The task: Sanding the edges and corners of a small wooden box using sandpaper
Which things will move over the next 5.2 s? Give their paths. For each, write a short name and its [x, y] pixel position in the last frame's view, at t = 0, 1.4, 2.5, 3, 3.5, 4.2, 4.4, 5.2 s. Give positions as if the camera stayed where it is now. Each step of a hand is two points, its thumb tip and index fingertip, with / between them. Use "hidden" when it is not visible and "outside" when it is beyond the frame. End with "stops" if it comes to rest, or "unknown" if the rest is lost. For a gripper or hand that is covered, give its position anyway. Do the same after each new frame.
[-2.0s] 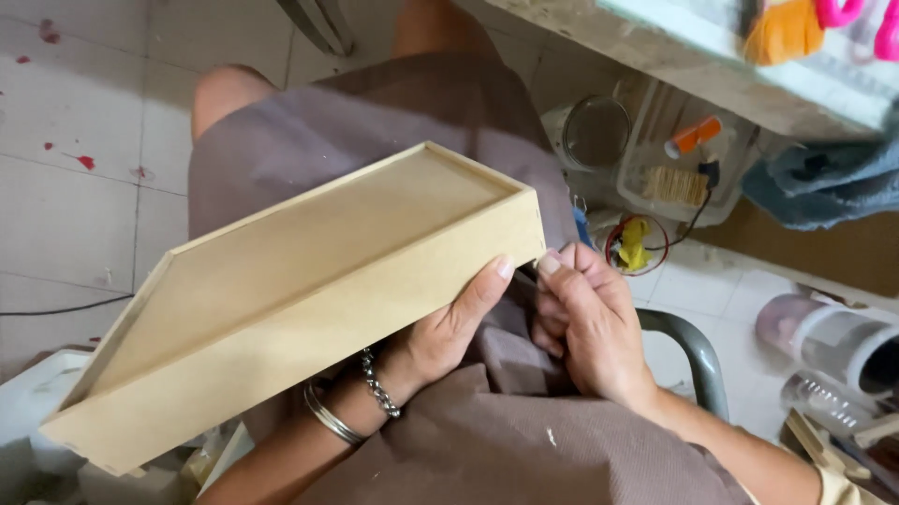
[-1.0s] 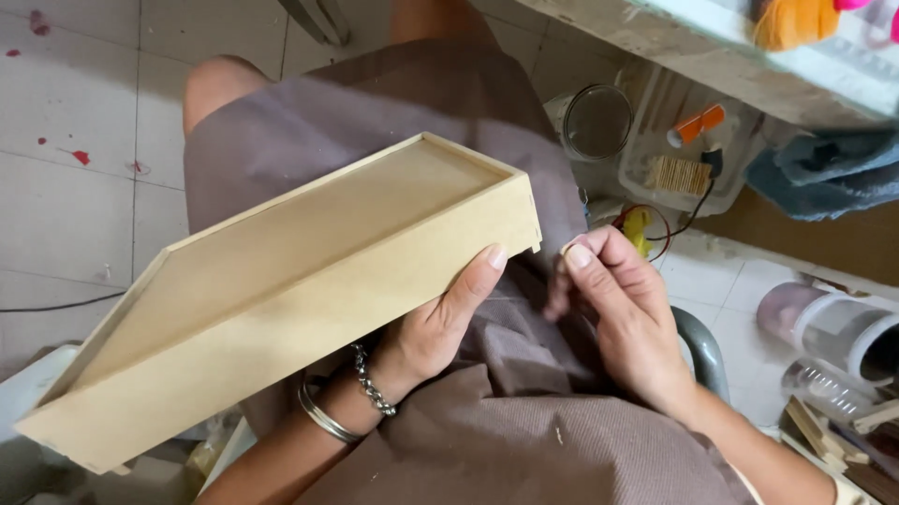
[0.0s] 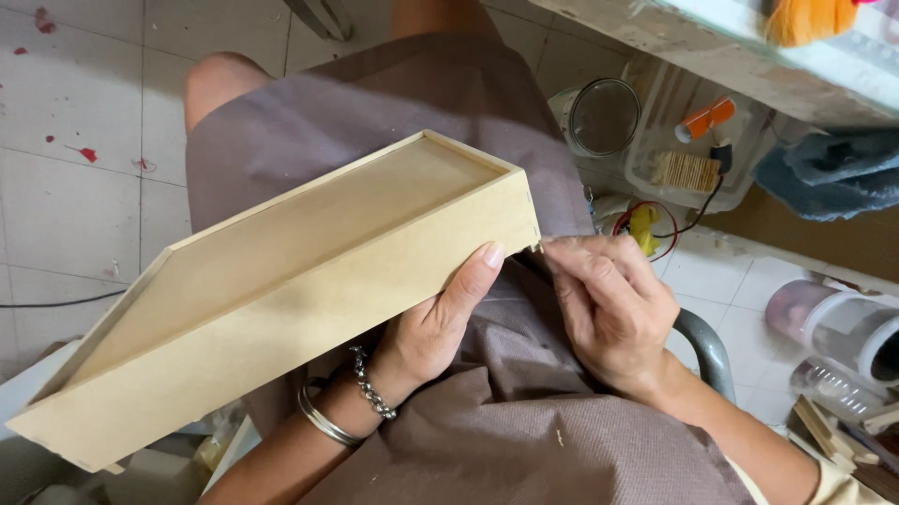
right hand: [550, 256]/[543, 247] [535, 269]/[541, 267] [543, 262]/[551, 271] [534, 253]/[541, 282] [533, 267]/[542, 294] [532, 260]/[537, 264] [535, 257]/[546, 264] [538, 255]/[547, 277]

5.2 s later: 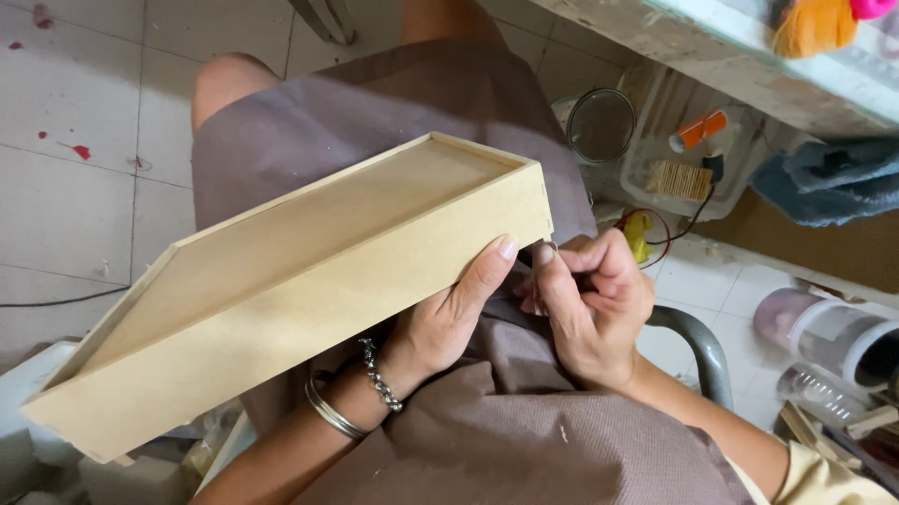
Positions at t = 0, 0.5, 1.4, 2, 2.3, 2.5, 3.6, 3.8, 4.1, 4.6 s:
small wooden box: [301, 286] [303, 284] [297, 281] [358, 231] [360, 209] [348, 212] [101, 379] [185, 354] [215, 343] [239, 324]
small folded piece of sandpaper: [545, 248] [546, 247] [617, 219] hidden hidden hidden [360, 398] [348, 461] [339, 489] [362, 467]
left hand: [509, 247]/[510, 203] [511, 248]/[507, 201] [508, 247]/[495, 193] [523, 295]/[499, 306] [280, 466]/[319, 430] [173, 441]/outside [271, 464]/outside [317, 469]/[191, 499] [319, 458]/[220, 499] [352, 424]/[258, 477]
right hand: [546, 253]/[555, 274] [546, 255]/[556, 273] [629, 225]/[637, 218] [482, 294]/[459, 157] [485, 232]/[452, 133] [473, 232]/[436, 134] [361, 414]/[338, 353] [357, 463]/[366, 455] [345, 494]/[355, 486] [367, 472]/[388, 468]

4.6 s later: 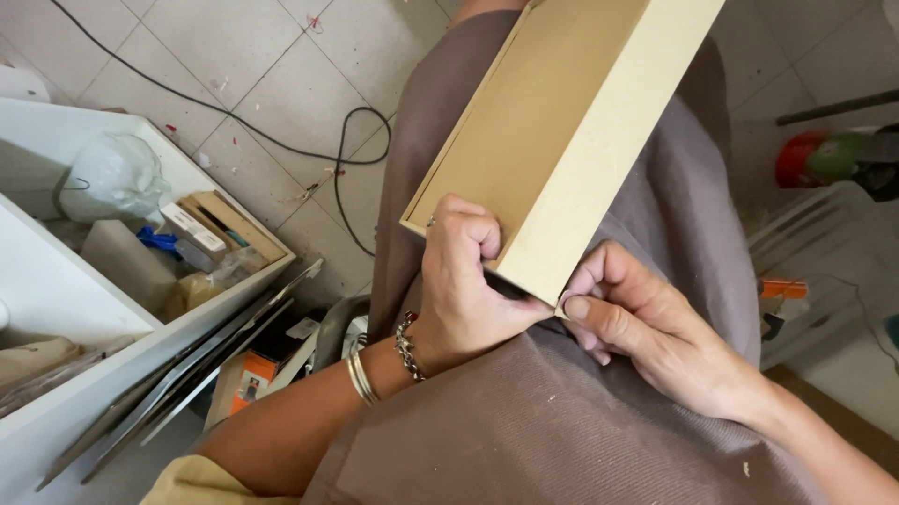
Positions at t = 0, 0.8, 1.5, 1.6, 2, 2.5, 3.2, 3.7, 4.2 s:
small wooden box: [569, 129] [575, 136] [578, 135] [579, 135] [579, 134] [582, 132] [582, 136] [589, 131] [595, 131]
small folded piece of sandpaper: [565, 302] [579, 299] stops
left hand: [555, 272]/[483, 256] [568, 273]/[496, 262] [577, 273]/[497, 259] [582, 272]/[497, 259] [587, 279]/[495, 259] [584, 276]/[495, 260] [582, 276]/[497, 262] stops
right hand: [578, 304]/[583, 316] [583, 304]/[598, 319] stops

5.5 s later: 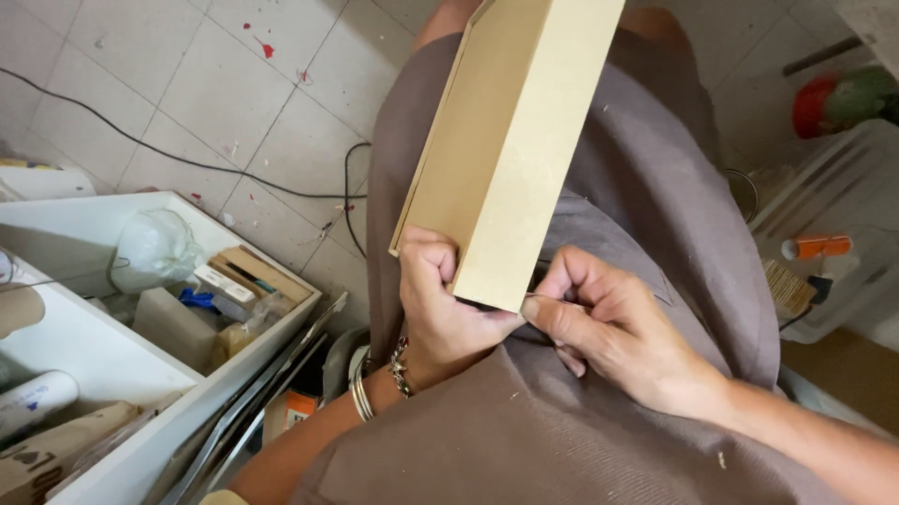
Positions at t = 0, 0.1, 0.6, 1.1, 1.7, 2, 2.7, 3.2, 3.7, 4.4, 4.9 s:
small wooden box: [508, 143] [506, 146] [501, 142] [500, 145] [500, 144] [503, 142] [497, 144] stops
small folded piece of sandpaper: [534, 297] [536, 299] [531, 298] [535, 300] [530, 299] [530, 298] [535, 297] [523, 306] [512, 300] [513, 304] [518, 305]
left hand: [524, 279]/[445, 281] [534, 284]/[443, 281] [531, 287]/[436, 279] [519, 280]/[436, 278] [524, 283]/[437, 282] [530, 287]/[438, 282] [520, 285]/[430, 276] [511, 278]/[426, 275] stops
right hand: [529, 306]/[555, 320] [537, 307]/[561, 321] [531, 305]/[556, 320] [537, 309]/[562, 323] [527, 309]/[553, 320] [529, 309]/[555, 321] [554, 307]/[537, 295] [542, 315]/[510, 304] [530, 305]/[510, 289] [531, 302]/[507, 295] [540, 301]/[519, 295]

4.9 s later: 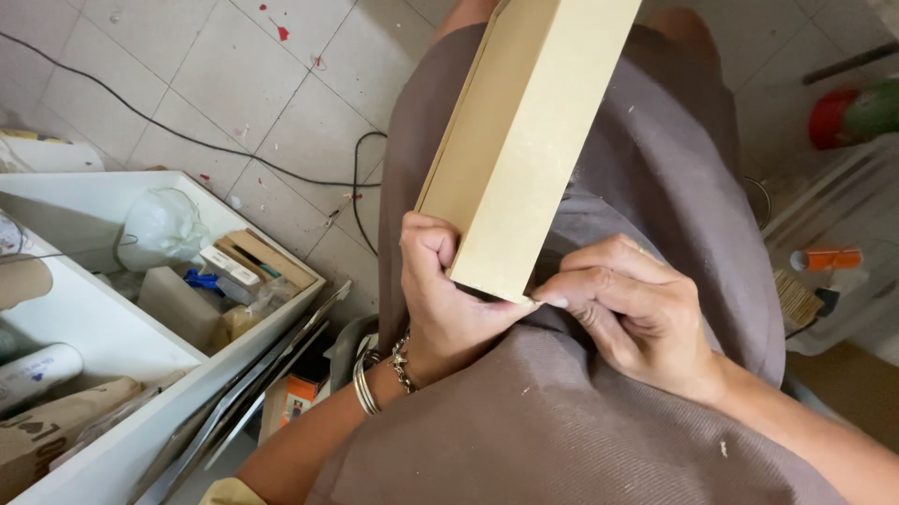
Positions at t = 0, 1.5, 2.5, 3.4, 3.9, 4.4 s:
small wooden box: [523, 137] [383, 52] [411, 57] [411, 64] stops
small folded piece of sandpaper: [541, 300] [553, 197] [562, 184] stops
left hand: [532, 266]/[444, 265] [466, 220]/[434, 227] [499, 219]/[463, 229] stops
right hand: [564, 297]/[542, 290] [569, 211]/[567, 204] [564, 197]/[560, 189] [569, 200]/[568, 194] stops

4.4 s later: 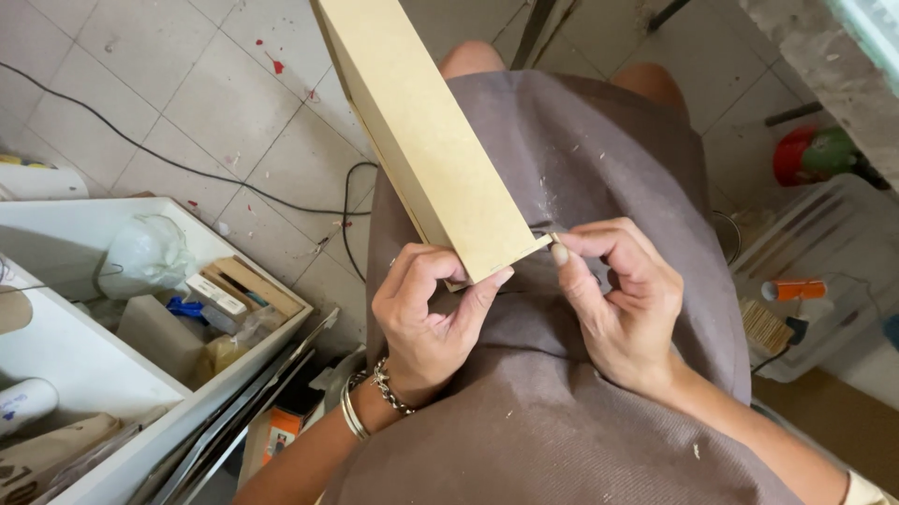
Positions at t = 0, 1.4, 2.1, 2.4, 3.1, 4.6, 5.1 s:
small folded piece of sandpaper: [556, 238] [556, 235] [563, 248] [554, 246] [575, 252] [558, 236] [560, 236]
right hand: [560, 251]/[558, 246] [564, 247]/[562, 241] [564, 253]/[573, 261] [550, 254]/[564, 261] [558, 266]/[582, 246] [559, 242]/[572, 240] [563, 243]/[577, 241]

